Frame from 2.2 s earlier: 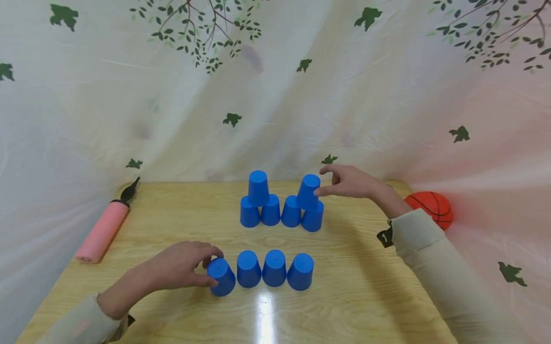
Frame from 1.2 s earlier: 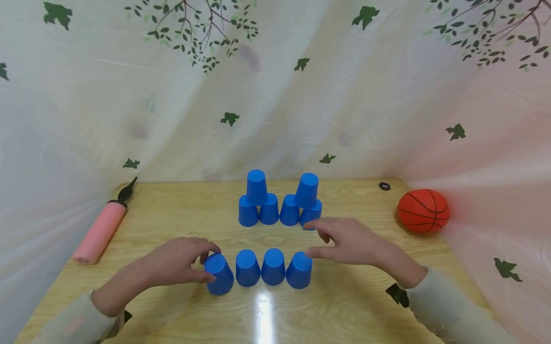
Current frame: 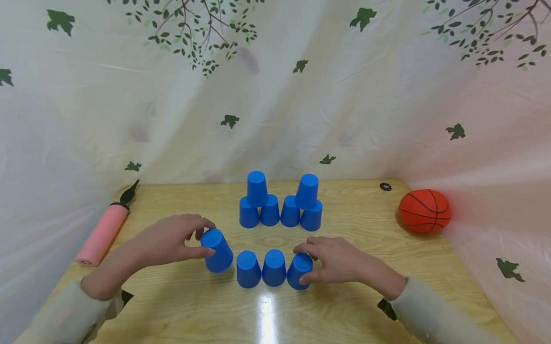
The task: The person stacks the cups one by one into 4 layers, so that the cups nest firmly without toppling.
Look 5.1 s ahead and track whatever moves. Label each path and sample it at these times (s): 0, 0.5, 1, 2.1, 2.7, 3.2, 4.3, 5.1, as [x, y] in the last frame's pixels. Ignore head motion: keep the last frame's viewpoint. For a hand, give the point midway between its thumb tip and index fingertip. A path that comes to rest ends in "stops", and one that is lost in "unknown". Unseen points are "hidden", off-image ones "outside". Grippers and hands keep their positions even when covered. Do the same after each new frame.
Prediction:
blue plastic cup: [216, 250] [235, 225] [254, 208] [281, 185] stops
left hand: [216, 242] [233, 218] [254, 201] [282, 178] [286, 177] stops

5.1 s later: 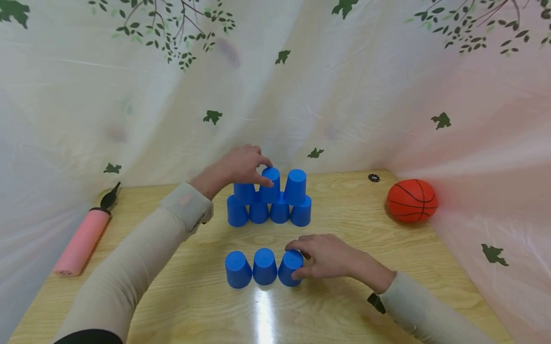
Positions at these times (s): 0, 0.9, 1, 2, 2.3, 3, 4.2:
blue plastic cup: [291, 269] [291, 269] [291, 269] [291, 269] [291, 269] [290, 266] [298, 204]
left hand: [273, 177] [271, 177] [270, 177] [259, 174] [243, 212] [232, 257] [237, 260]
right hand: [290, 262] [290, 262] [290, 262] [288, 263] [289, 263] [290, 260] [299, 197]

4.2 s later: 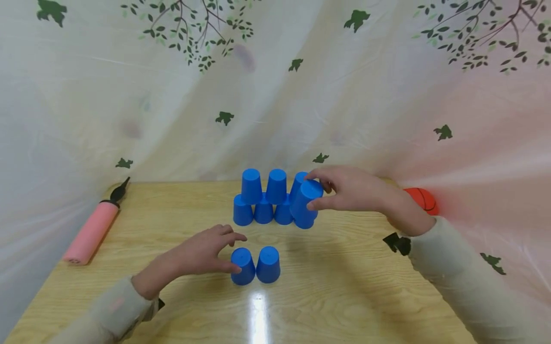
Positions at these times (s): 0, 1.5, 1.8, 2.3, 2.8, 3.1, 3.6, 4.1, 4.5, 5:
blue plastic cup: [307, 203] [296, 158] [292, 159] stops
right hand: [308, 197] [297, 149] [292, 150] [290, 151] [291, 151] [291, 150] [292, 150] [293, 150] [294, 148] [299, 146]

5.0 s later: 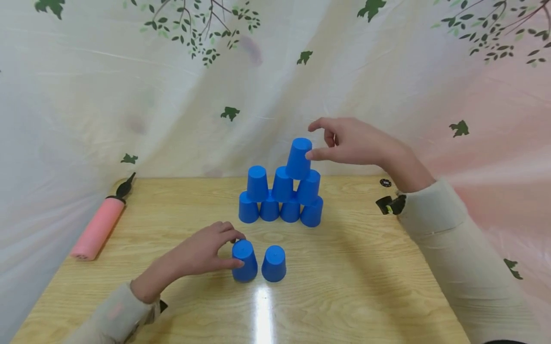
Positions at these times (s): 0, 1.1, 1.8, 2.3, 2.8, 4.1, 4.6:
blue plastic cup: [244, 261] [245, 217] [252, 190] [257, 178] [265, 166] [270, 156] [270, 156]
left hand: [245, 253] [243, 211] [250, 181] [256, 167] [265, 157] [271, 147] [271, 147]
right hand: [308, 145] [281, 251] [273, 259] stops

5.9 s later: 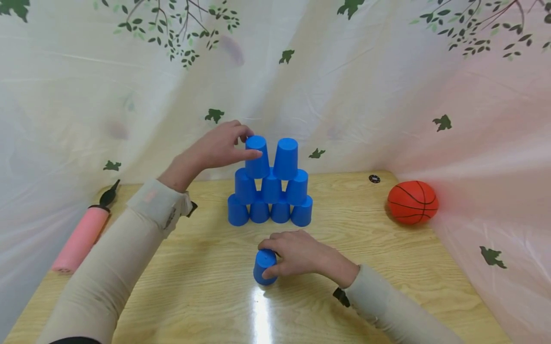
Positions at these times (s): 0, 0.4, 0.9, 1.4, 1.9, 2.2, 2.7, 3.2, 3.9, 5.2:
blue plastic cup: [265, 268] [265, 268] [265, 268] [265, 268] [265, 268] [265, 266] [268, 262] [296, 227] [310, 202] [295, 130]
left hand: [258, 147] [257, 148] [257, 148] [258, 148] [259, 148] [259, 146] [233, 155] [226, 197] [237, 213] [238, 216]
right hand: [261, 262] [261, 261] [261, 262] [261, 262] [261, 262] [261, 261] [266, 256] [296, 224] [315, 201] [297, 120]

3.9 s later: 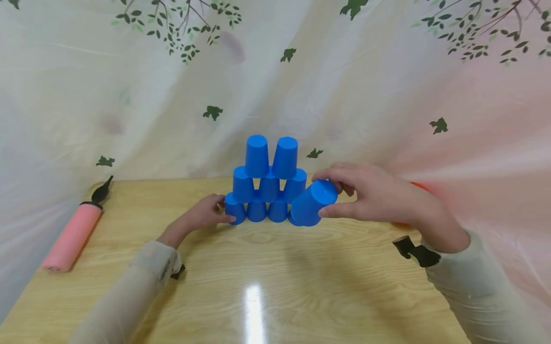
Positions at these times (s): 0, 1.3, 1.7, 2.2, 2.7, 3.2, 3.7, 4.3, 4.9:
blue plastic cup: [313, 203] [299, 129] [290, 120] [283, 118] [279, 118] [276, 117] [272, 119] stops
right hand: [317, 201] [300, 119] [290, 108] [283, 106] [279, 103] [275, 102] [270, 104] stops

